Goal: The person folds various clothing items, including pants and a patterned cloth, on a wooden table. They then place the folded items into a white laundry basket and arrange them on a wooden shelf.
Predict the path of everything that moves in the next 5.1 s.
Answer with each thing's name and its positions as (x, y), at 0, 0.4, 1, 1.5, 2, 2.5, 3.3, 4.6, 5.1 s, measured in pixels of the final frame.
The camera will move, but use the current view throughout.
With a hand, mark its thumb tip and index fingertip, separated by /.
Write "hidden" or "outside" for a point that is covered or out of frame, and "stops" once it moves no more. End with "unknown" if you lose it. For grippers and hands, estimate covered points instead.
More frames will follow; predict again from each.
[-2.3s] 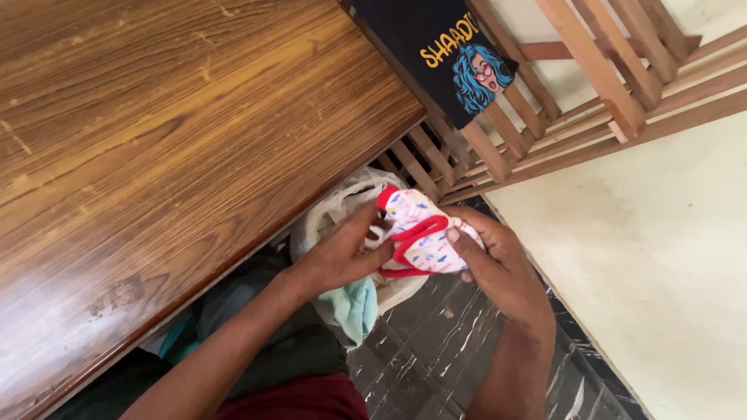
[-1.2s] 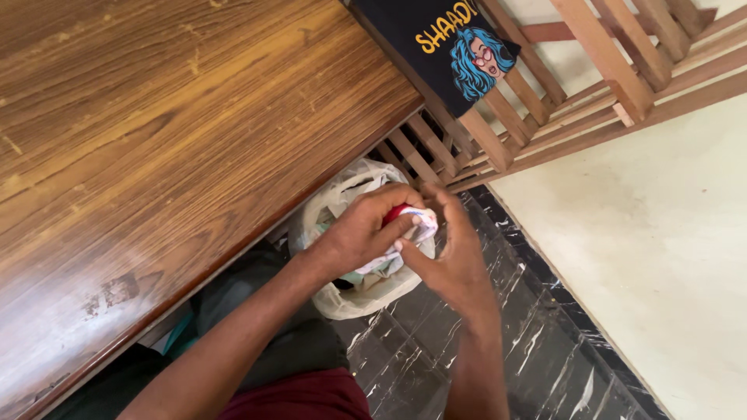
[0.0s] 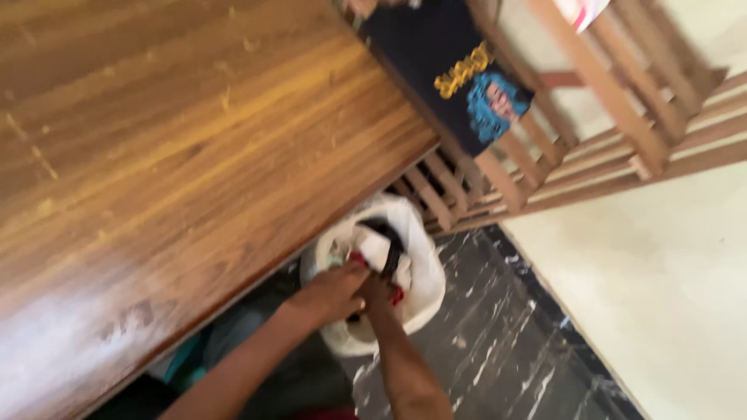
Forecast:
white printed baby garment with red trim: (379, 280) (377, 306) stops
white garment with pink and purple print: (582, 9) (582, 9) outside (513, 94) (378, 239) (345, 302) stops
black T-shirt with cartoon print: (449, 70) (449, 70) (449, 70) (449, 70) (449, 70) (449, 70) (449, 70) (444, 79) (488, 248)
left hand: (359, 304)/(366, 271) (367, 278)/(376, 260) (392, 273)/(397, 265) (377, 214)/(401, 217) (382, 223)/(377, 210) (374, 261)/(392, 219) (368, 248)/(377, 238) (365, 234)/(366, 208) (392, 263)/(390, 183)
right hand: (355, 292)/(366, 266) (376, 261)/(370, 250) (549, 20)/(572, 23) (532, 146)/(554, 101) (393, 262)/(401, 245) (413, 251)/(407, 246) (410, 189)/(407, 178) (491, 120)/(488, 120) (605, 159)/(579, 172)

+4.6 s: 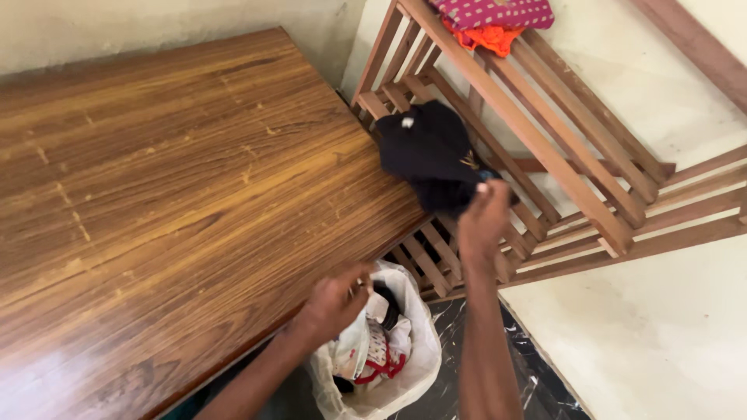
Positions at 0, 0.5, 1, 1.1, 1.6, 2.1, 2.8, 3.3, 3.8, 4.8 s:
black T-shirt with cartoon print: (438, 157) (472, 306) (439, 295) (430, 294) (404, 343) (400, 327) (373, 323) (368, 343) stops
pink, purple and yellow patterned cloth: (496, 12) (496, 12) (496, 12) (496, 12) (496, 12) (496, 12) (496, 12) (496, 12) (479, 4) (438, 245)
bright orange garment: (486, 39) (486, 39) (486, 39) (486, 39) (486, 39) (486, 39) (486, 39) (486, 39) (457, 122) (407, 271)
left hand: (371, 292)/(372, 267) (397, 320)/(394, 245) (385, 324)/(403, 298) (391, 307)/(401, 294) (414, 317)/(415, 301) (373, 325)/(378, 278) (362, 336)/(377, 305) (416, 269)/(428, 247) (385, 264)/(399, 256) (408, 296)/(386, 239)
right hand: (484, 188)/(482, 187) (573, 228)/(555, 238) (500, 246)/(496, 246) (490, 262)/(494, 258) (444, 318)/(441, 294) (439, 313)/(457, 283) (363, 328)/(370, 308) (463, 112)/(500, 84) (443, 29)/(477, 5) (455, 266)/(450, 259)

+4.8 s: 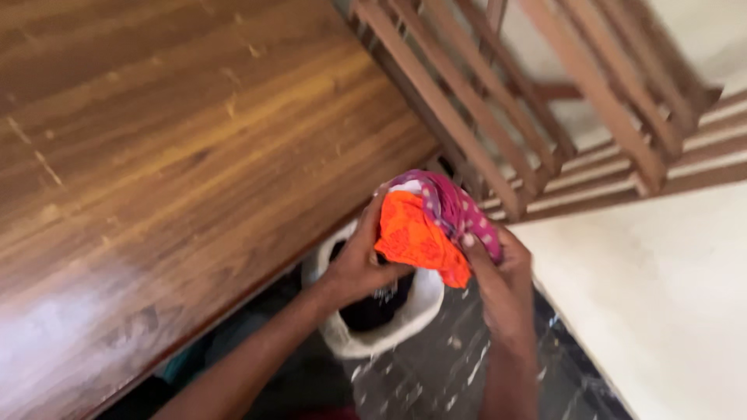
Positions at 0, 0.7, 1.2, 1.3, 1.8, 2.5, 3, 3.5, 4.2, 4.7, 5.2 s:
pink, purple and yellow patterned cloth: (453, 210) (451, 256) (392, 262) (392, 262) (398, 243) (399, 239) (398, 249) (397, 248) (401, 252) (387, 267) (78, 244)
bright orange garment: (414, 238) (411, 274) (365, 265) (361, 265) (360, 251) (362, 249) (360, 260) (341, 285) stops
left hand: (412, 261)/(391, 198) (364, 273)/(364, 230) (359, 280)/(356, 242) (363, 284)/(365, 251) (354, 290)/(356, 266) (353, 293)/(362, 279) (370, 308)/(377, 295) (345, 304)/(358, 284) (349, 297)/(360, 279) (346, 248)/(332, 179) (72, 239)/(56, 166)
right hand: (468, 233)/(463, 224) (483, 248)/(475, 261) (444, 260)/(442, 266) (419, 262)/(418, 262) (371, 285)/(384, 263) (372, 271)/(393, 246) (407, 269)/(411, 258) (393, 272)/(400, 270) (439, 258)/(436, 257) (449, 226)/(449, 209) outside

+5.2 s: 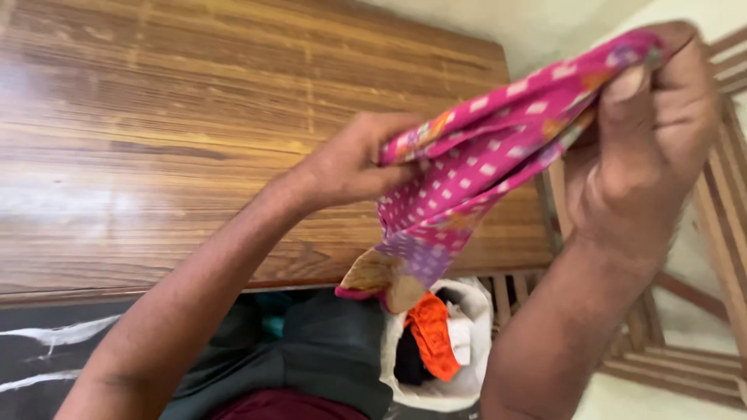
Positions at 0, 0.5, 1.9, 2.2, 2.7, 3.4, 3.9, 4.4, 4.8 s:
pink, purple and yellow patterned cloth: (467, 181) (310, 168) (258, 135) (248, 134) (249, 147) (256, 151) (259, 157) (263, 150) (276, 45)
left hand: (419, 172)/(444, 132) (252, 87)/(257, 79) (209, 159)/(193, 125) (209, 176)/(194, 138) (231, 163)/(204, 119) (232, 167)/(207, 117) (199, 116)/(194, 75) (181, 66)/(176, 65) (86, 23)/(77, 29)
right hand: (629, 92)/(610, 75) (374, 118)/(377, 122) (372, 186)/(376, 168) (408, 182)/(422, 163) (304, 162)/(318, 139) (291, 148)/(313, 119) (389, 138)/(406, 111) (388, 121)/(395, 120) (461, 121)/(464, 117)

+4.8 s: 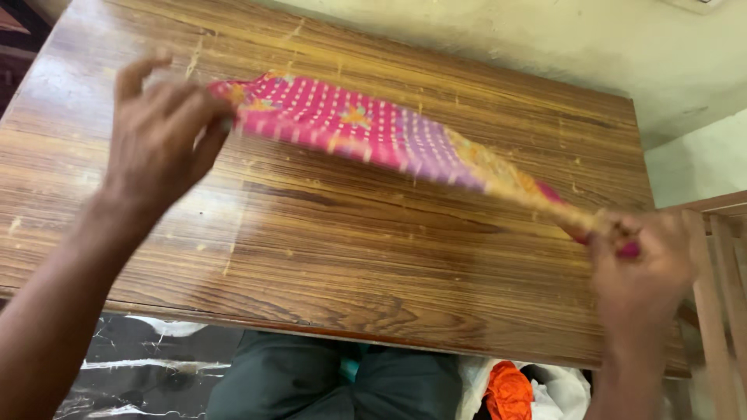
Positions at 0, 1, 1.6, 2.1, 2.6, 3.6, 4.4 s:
pink, purple and yellow patterned cloth: (391, 140) (372, 208) (375, 214) (378, 226) (377, 233) (312, 211) (305, 220)
left hand: (232, 116)/(225, 121) (336, 227)/(321, 181) (335, 230)/(322, 182) (342, 247)/(332, 199) (334, 252)/(328, 209) (256, 237)/(248, 200) (256, 231)/(244, 190)
right hand: (588, 227)/(593, 223) (369, 203)/(391, 173) (453, 264)/(478, 238) (492, 284)/(512, 283) (503, 282)/(508, 273) (299, 254)/(305, 230) (308, 268)/(328, 246)

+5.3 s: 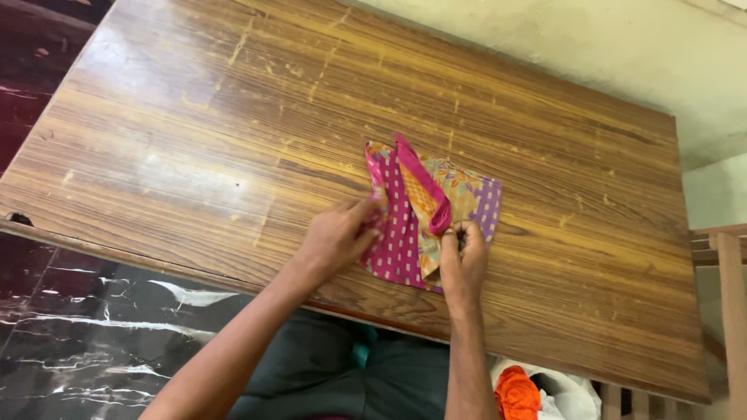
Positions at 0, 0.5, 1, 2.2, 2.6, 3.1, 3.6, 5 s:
pink, purple and yellow patterned cloth: (430, 212) (415, 226) (417, 226) (408, 220) (411, 219) (412, 217) (420, 202) (426, 205)
left hand: (375, 228)/(375, 199) (347, 243)/(350, 227) (354, 236)/(345, 231) (383, 206)/(373, 166) (401, 200)/(400, 161) (386, 168)/(377, 123) (388, 139)/(385, 125) (383, 162)/(376, 132)
right hand: (447, 230)/(446, 232) (364, 262)/(370, 255) (403, 253)/(409, 244) (420, 225)/(446, 194) (422, 214)/(448, 188) (479, 204)/(509, 183) (489, 180)/(497, 174) (491, 228)/(498, 217)

